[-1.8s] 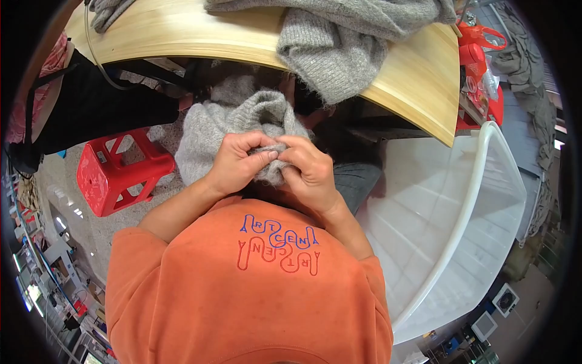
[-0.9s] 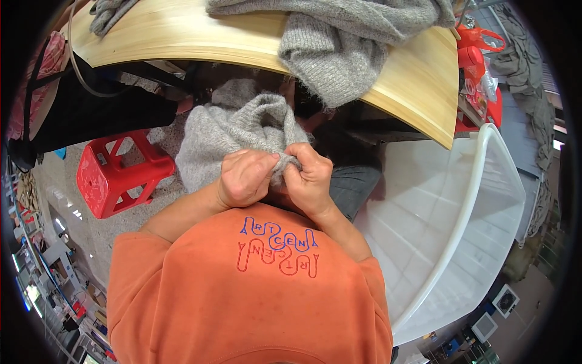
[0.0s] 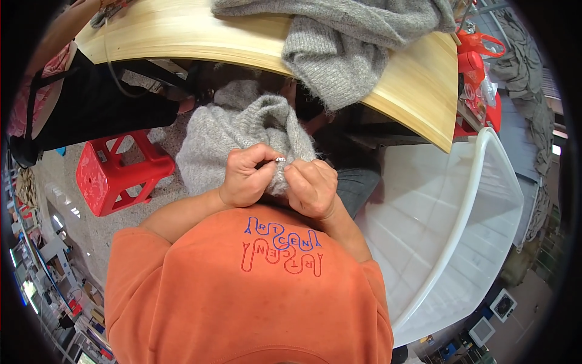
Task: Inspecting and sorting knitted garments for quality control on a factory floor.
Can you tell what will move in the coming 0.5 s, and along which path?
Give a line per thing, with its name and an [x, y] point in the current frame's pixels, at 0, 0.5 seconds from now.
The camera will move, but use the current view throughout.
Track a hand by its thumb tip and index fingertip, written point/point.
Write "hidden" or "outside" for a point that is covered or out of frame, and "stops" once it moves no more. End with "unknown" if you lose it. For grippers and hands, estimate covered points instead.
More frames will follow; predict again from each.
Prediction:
grey knitted cardigan: [240, 134] [255, 141]
left hand: [275, 166]/[281, 160] [244, 159]/[248, 142]

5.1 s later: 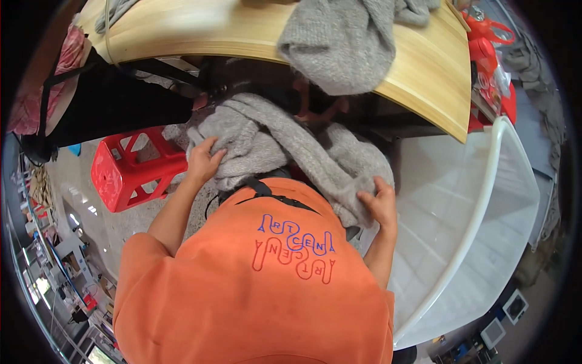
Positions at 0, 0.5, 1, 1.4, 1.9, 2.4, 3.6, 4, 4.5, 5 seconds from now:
grey knitted cardigan: [282, 146] [280, 143] [284, 143] [284, 143] [286, 145] [286, 146] [282, 141] [280, 141] [278, 140] [266, 136]
left hand: [221, 150]/[216, 135] [269, 153]/[269, 152] [287, 162]/[290, 158] [292, 166]/[293, 163] [290, 164]/[291, 162] [284, 156]/[289, 153] [286, 166]/[291, 162] [282, 164]/[291, 157] [281, 162]/[289, 158] [279, 163]/[280, 152]
right hand: [359, 195]/[369, 180] [292, 169]/[287, 152] [294, 161]/[288, 158] [300, 161]/[296, 157] [298, 164]/[293, 163] [290, 178]/[292, 171] [302, 172]/[299, 166] [300, 170]/[298, 162] [304, 161]/[302, 155] [310, 165]/[310, 154]

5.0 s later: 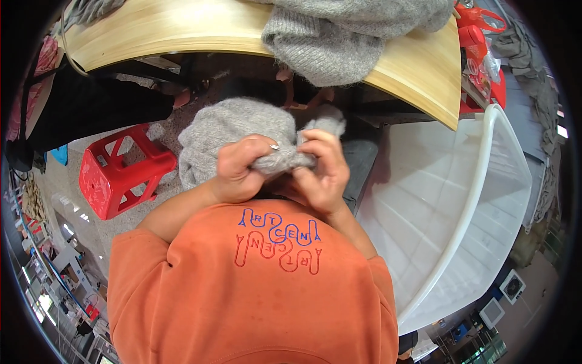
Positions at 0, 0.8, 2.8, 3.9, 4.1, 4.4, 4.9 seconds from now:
grey knitted cardigan: [255, 132] [336, 146] [285, 133] [284, 136] [286, 137] [287, 135] [289, 140]
left hand: [271, 163]/[271, 152] [195, 140]/[190, 128] [279, 156]/[277, 155] [281, 154]/[282, 151] [282, 156]/[284, 153] [283, 159]/[285, 157] [270, 131]/[275, 125]
right hand: [302, 162]/[302, 151] [442, 211]/[447, 197] [288, 148]/[287, 148] [293, 151]/[294, 156] [290, 154]/[292, 159] [284, 152]/[286, 149] [324, 164]/[324, 157]

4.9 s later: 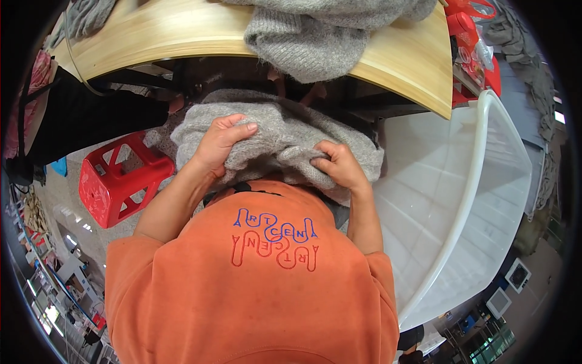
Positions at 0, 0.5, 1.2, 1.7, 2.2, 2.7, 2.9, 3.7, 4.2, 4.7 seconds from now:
grey knitted cardigan: [277, 138] [276, 135] [273, 132] [271, 131] [269, 128] [272, 131] [269, 130] [273, 134] stops
left hand: [256, 131]/[261, 124] [286, 146]/[284, 151] [273, 157]/[276, 151] [266, 153]/[273, 148] [268, 148]/[270, 143] [264, 150]/[263, 149] [270, 157]/[267, 157] [262, 144]/[264, 144] [245, 124]/[248, 120] [277, 141]/[279, 143]
right hand: [315, 160]/[314, 153] [287, 173]/[282, 167] [292, 159]/[283, 153] [288, 158]/[283, 149] [296, 146]/[294, 137] [276, 148]/[277, 141] [270, 148]/[272, 147] [291, 142]/[290, 134] [318, 169]/[317, 161] [291, 163]/[286, 157]

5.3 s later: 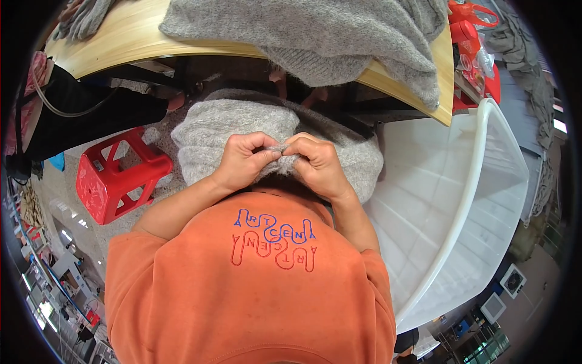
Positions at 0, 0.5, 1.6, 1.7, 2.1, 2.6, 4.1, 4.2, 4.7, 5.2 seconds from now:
left hand: [278, 154]/[278, 152] [273, 142]/[274, 139] [263, 147]/[259, 143] [265, 150]/[262, 146] [267, 154]/[265, 152] [252, 138]/[253, 137] [274, 155]/[276, 151] stops
right hand: [299, 160]/[287, 152] [294, 153]/[287, 140] [294, 149]/[293, 136] [278, 154]/[276, 144] [275, 153]/[275, 151] [329, 158]/[329, 149] [297, 163]/[286, 155] [295, 162]/[287, 154] [289, 158]/[288, 146] [292, 157]/[293, 150]

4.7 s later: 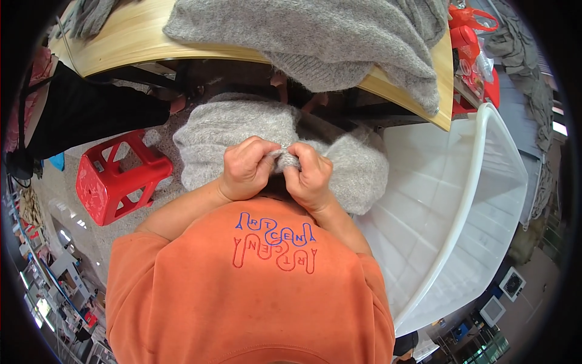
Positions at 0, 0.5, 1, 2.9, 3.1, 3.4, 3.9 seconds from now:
grey knitted cardigan: [277, 135] [278, 134] [285, 142] hidden hidden [221, 268] [281, 154]
left hand: [272, 154]/[275, 150] [275, 155]/[278, 151] [285, 163]/[291, 149] unknown
right hand: [290, 163]/[290, 150] [293, 161]/[294, 154] [313, 168]/[314, 158] [314, 165]/[320, 142] [302, 138]/[287, 112] [291, 139]/[278, 115] [346, 213]/[350, 212]

